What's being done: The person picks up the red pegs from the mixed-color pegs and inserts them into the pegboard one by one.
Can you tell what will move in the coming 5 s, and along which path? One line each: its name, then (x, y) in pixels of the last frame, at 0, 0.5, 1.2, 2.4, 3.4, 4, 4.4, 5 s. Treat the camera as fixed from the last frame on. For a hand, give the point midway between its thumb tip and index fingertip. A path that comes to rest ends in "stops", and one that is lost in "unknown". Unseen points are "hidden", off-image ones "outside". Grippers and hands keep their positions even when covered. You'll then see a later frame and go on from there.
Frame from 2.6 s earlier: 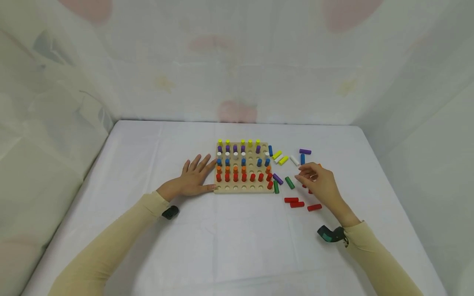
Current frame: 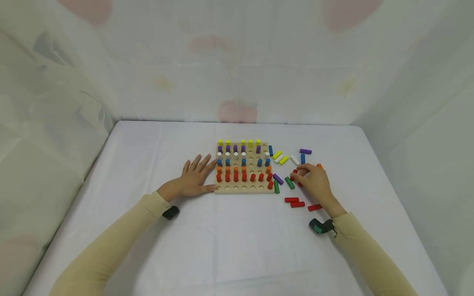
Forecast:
red peg: (294, 174) (294, 174) (295, 174) (292, 170) (275, 171) (269, 174) (266, 177) (263, 181)
right hand: (290, 173) (289, 174) (290, 174) (286, 170) (269, 172) (263, 175) (260, 178) (257, 182)

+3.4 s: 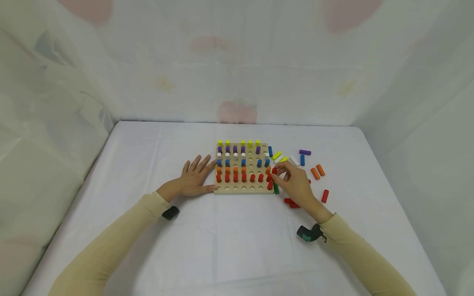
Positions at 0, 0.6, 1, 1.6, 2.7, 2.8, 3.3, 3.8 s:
red peg: (275, 172) (268, 174) (266, 178) (263, 181) (262, 184) stops
right hand: (268, 173) (263, 176) (260, 179) (257, 182) (256, 185) stops

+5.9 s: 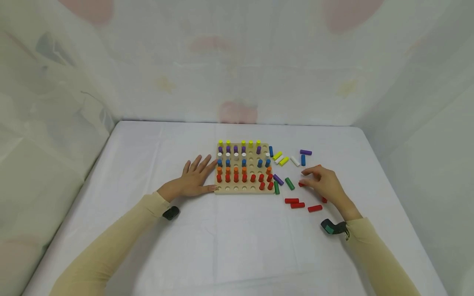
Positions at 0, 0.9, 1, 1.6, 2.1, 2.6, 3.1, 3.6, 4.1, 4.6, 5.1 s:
red peg: (303, 184) (305, 183) (305, 182) (302, 179) (291, 180) (284, 179) (276, 178) (270, 175) (265, 174) (260, 176) (256, 180)
right hand: (297, 179) (297, 185) (297, 185) (293, 184) (282, 185) (275, 183) (268, 181) (262, 178) (257, 177) (254, 179) (251, 183)

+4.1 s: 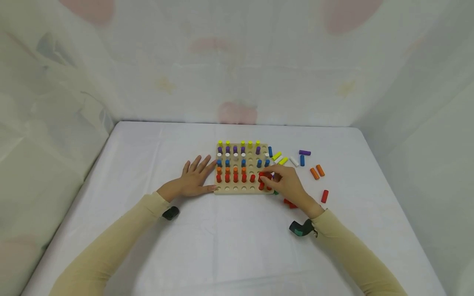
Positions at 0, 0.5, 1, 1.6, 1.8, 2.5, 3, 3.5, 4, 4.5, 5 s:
red peg: (264, 174) (260, 176) (256, 180) (255, 183) (254, 185) stops
right hand: (256, 177) (253, 179) (251, 183) (249, 185) (248, 186) (249, 187) (249, 188) (249, 185) (262, 182) (285, 193) (286, 199)

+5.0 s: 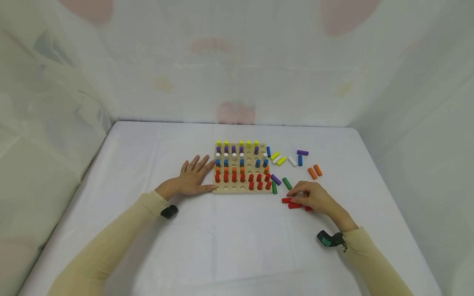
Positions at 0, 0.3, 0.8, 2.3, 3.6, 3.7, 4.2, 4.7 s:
red peg: (289, 201) (289, 195) (288, 195) (282, 188) (275, 183) (274, 183) (269, 179) hidden
right hand: (284, 199) (283, 198) (282, 197) (275, 189) (270, 185) (269, 185) (263, 182) unknown

